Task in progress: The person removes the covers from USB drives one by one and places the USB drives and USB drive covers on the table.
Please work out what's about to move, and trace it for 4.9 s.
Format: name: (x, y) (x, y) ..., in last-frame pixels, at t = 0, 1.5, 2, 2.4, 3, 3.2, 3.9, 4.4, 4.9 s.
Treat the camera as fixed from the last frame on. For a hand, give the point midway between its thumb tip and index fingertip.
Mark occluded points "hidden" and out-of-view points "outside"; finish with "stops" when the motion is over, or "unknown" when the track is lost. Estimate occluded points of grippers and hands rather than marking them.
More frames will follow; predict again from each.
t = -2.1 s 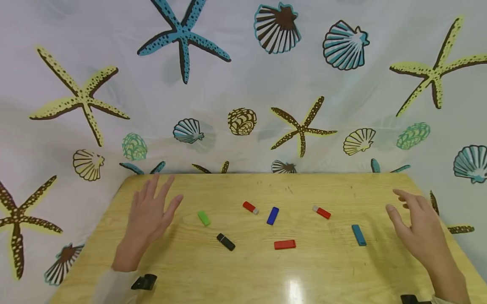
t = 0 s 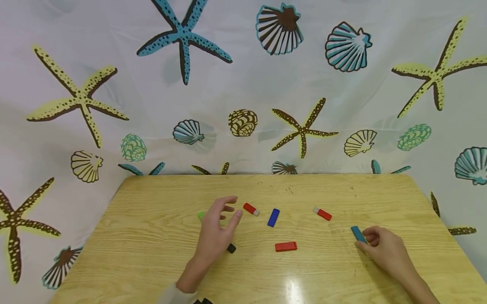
light blue USB drive: (361, 238) (331, 220) (317, 215) (305, 214) (292, 217) (290, 217) (287, 215) stops
light blue USB cap: (355, 229) (321, 215) (306, 211) (294, 211) (281, 215) (278, 215) (275, 213) stops
left hand: (228, 199) (255, 202) (262, 204) (265, 205) (265, 208) (264, 209) (261, 207) stops
right hand: (335, 231) (309, 214) (297, 212) (286, 209) (274, 212) (272, 211) (268, 209) stops

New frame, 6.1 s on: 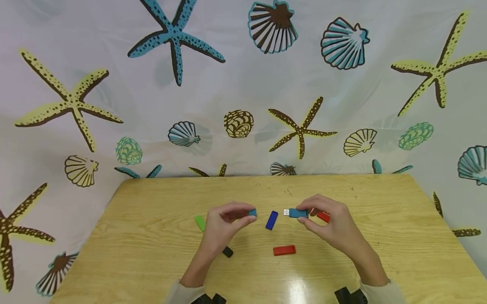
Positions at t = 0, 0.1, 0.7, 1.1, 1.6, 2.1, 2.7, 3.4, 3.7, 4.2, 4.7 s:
light blue USB drive: (297, 213) (296, 213) (292, 210) (291, 201) (286, 190) (284, 187) (279, 185) (277, 189) stops
light blue USB cap: (252, 213) (253, 213) (257, 211) (256, 201) (256, 192) (256, 186) stops
left hand: (242, 207) (242, 206) (245, 206) (244, 196) (244, 189) (245, 183) (247, 183) stops
right hand: (279, 209) (279, 208) (276, 206) (275, 197) (271, 188) (268, 184) (265, 183) (262, 185) (262, 185) (264, 183) (274, 184)

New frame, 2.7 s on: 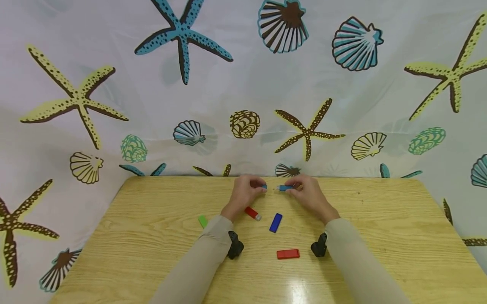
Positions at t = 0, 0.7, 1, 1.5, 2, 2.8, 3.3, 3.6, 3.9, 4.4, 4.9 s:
left hand: (252, 184) (252, 185) (252, 185) (251, 185) (253, 187) (264, 194) (272, 200) (277, 203) (281, 205) (290, 209) (293, 210)
right hand: (269, 184) (266, 187) (266, 186) (268, 185) (278, 186) (293, 197) (302, 207) (305, 213) stops

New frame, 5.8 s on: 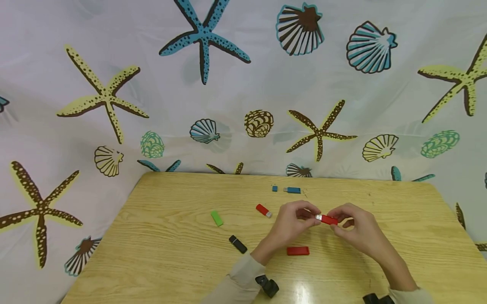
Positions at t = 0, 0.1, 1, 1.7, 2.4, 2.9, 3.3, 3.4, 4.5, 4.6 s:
small red USB drive: (328, 220) (327, 220) (313, 215) (304, 217) (301, 219) (307, 217) (308, 215) (309, 214) (302, 198) (302, 198)
clear USB cap: (318, 217) (317, 217) (302, 214) (293, 216) (290, 219) (279, 215) (278, 213) (277, 212) (276, 197) (276, 197)
left hand: (301, 211) (299, 211) (286, 208) (278, 209) (276, 212) (265, 206) (265, 206) (264, 205) (263, 192) (263, 192)
right hand: (309, 214) (307, 214) (294, 210) (286, 212) (284, 214) (290, 211) (290, 210) (290, 209) (285, 195) (285, 194)

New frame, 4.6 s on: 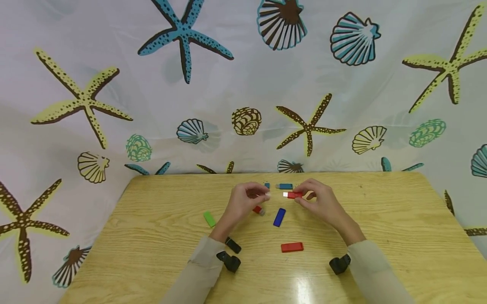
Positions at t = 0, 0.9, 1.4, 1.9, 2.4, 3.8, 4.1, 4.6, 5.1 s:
left hand: (254, 190) (253, 189) (254, 189) (254, 189) (254, 189) (257, 199) (257, 204) (258, 213) (261, 222)
right hand: (276, 191) (272, 190) (270, 190) (270, 191) (270, 190) (278, 200) (280, 205) (280, 216) (279, 225)

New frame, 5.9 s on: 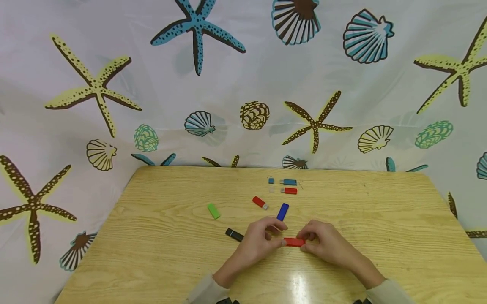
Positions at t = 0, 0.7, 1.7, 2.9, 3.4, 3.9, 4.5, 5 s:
larger red USB drive: (298, 242) (299, 238) (299, 227) (293, 221) (292, 222) (292, 223) (291, 224) (300, 220)
red USB cap: (287, 241) (288, 236) (287, 226) (281, 220) (280, 221) (279, 221) (279, 223) (265, 215)
left hand: (271, 226) (274, 227) (273, 220) (268, 214) (266, 213) (266, 214) (265, 215) (256, 208)
right hand: (280, 234) (281, 231) (280, 220) (275, 216) (273, 216) (274, 216) (274, 218) (283, 214)

